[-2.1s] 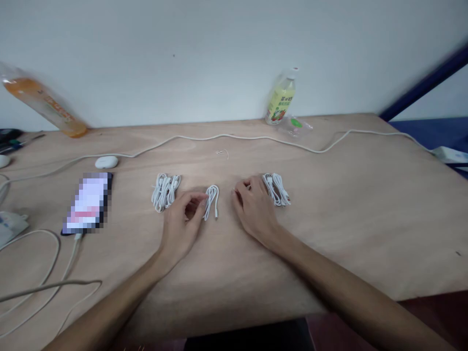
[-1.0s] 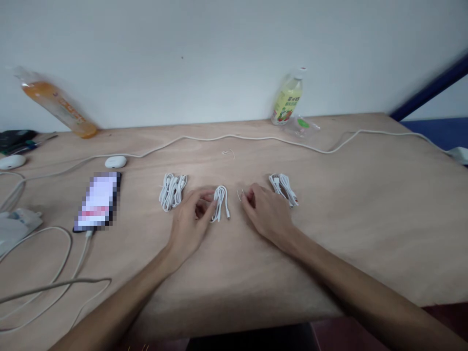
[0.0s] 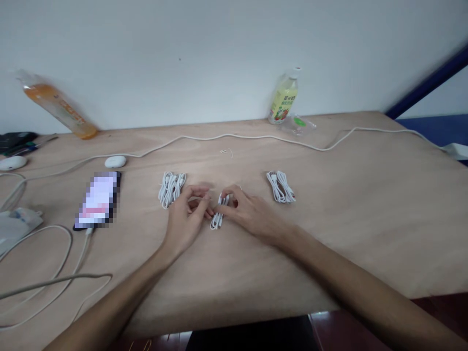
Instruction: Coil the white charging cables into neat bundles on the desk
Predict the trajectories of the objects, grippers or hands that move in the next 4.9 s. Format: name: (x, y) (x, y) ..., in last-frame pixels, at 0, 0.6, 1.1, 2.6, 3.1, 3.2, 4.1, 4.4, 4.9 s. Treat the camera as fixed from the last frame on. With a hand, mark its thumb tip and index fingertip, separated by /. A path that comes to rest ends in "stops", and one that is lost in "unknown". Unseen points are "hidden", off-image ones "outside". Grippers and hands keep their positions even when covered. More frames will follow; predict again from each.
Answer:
white charging cable: (219, 211) (223, 197) (224, 210) (221, 202) (221, 202) (220, 202) (221, 204) (221, 205) (223, 206)
left hand: (212, 196)/(209, 192) (223, 198)/(216, 197) (223, 200)/(215, 194) (215, 190)/(210, 192) stops
right hand: (229, 210)/(214, 210) (223, 201)/(226, 203) (223, 199)/(226, 203) (230, 192)/(236, 196) (228, 192)/(231, 194) (226, 195)/(228, 192) (224, 200)/(234, 198) (225, 200)/(234, 189) (223, 202)/(232, 191)

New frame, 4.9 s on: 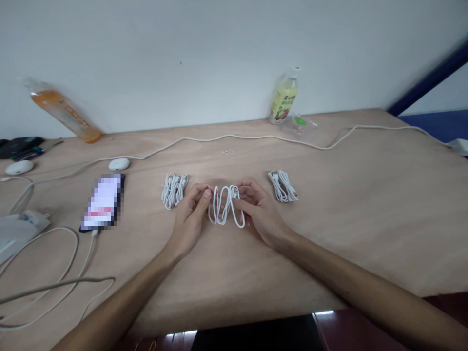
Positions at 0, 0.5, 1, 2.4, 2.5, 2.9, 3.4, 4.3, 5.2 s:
white charging cable: (226, 206) (220, 205) (219, 206) (220, 204) (225, 204) (223, 214) (229, 219) (220, 218) (214, 207)
left hand: (218, 189)/(218, 194) (208, 184)/(207, 191) (208, 184)/(207, 190) (213, 187)/(214, 193) (222, 193)/(220, 200) (225, 198)/(232, 203) (222, 195)/(223, 195) (212, 191)/(209, 201) unknown
right hand: (226, 201)/(234, 190) (234, 193)/(226, 190) (233, 192)/(226, 191) (230, 193)/(221, 186) (235, 188)/(222, 183) (216, 219)/(215, 193) (224, 208)/(225, 199) (223, 240)/(229, 239) (230, 215)/(233, 219)

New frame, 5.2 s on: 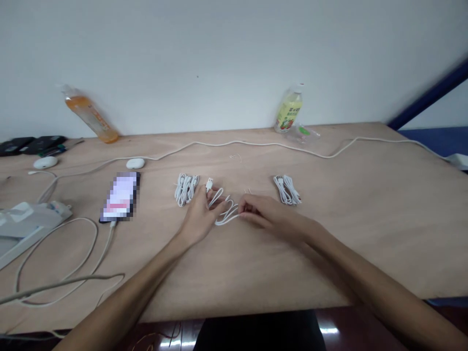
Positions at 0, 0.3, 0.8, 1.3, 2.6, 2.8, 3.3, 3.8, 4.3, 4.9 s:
white charging cable: (223, 206) (223, 197) (219, 190) (221, 190) (224, 192) (228, 193) (228, 193) (230, 198) stops
right hand: (238, 214)/(241, 217) (238, 197)/(241, 193) (238, 176)/(232, 191) (254, 174)/(245, 189) (254, 174)/(242, 189) (256, 172)/(244, 187) (241, 179)/(230, 195) (236, 184)/(226, 195) (238, 182)/(225, 195) (235, 187)/(228, 197)

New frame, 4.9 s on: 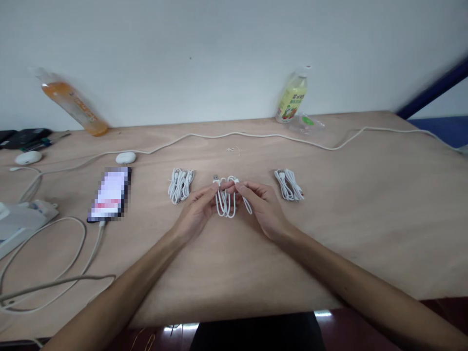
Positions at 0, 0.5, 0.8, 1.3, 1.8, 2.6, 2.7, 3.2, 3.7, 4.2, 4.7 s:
left hand: (225, 182)/(234, 187) (226, 185)/(229, 196) (231, 189)/(235, 198) (232, 191)/(239, 192) (225, 184)/(234, 183) (234, 192)/(241, 191) (234, 192)/(241, 190) (231, 190)/(237, 187) (231, 189)/(238, 190) (234, 191)/(239, 195) (233, 190)/(240, 193)
right hand: (232, 184)/(225, 194) (233, 183)/(228, 194) (232, 186)/(234, 204) (233, 183)/(231, 204) (231, 184)/(224, 199) (237, 182)/(229, 196) (236, 184)/(226, 196) (231, 188)/(221, 196) (233, 190)/(227, 199) (230, 186)/(231, 203) (232, 189)/(235, 202)

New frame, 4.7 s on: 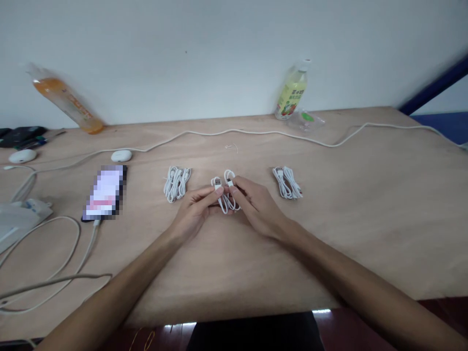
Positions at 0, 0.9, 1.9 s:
right hand: (228, 187)/(231, 200) (226, 186)/(215, 196) (226, 186)/(217, 194)

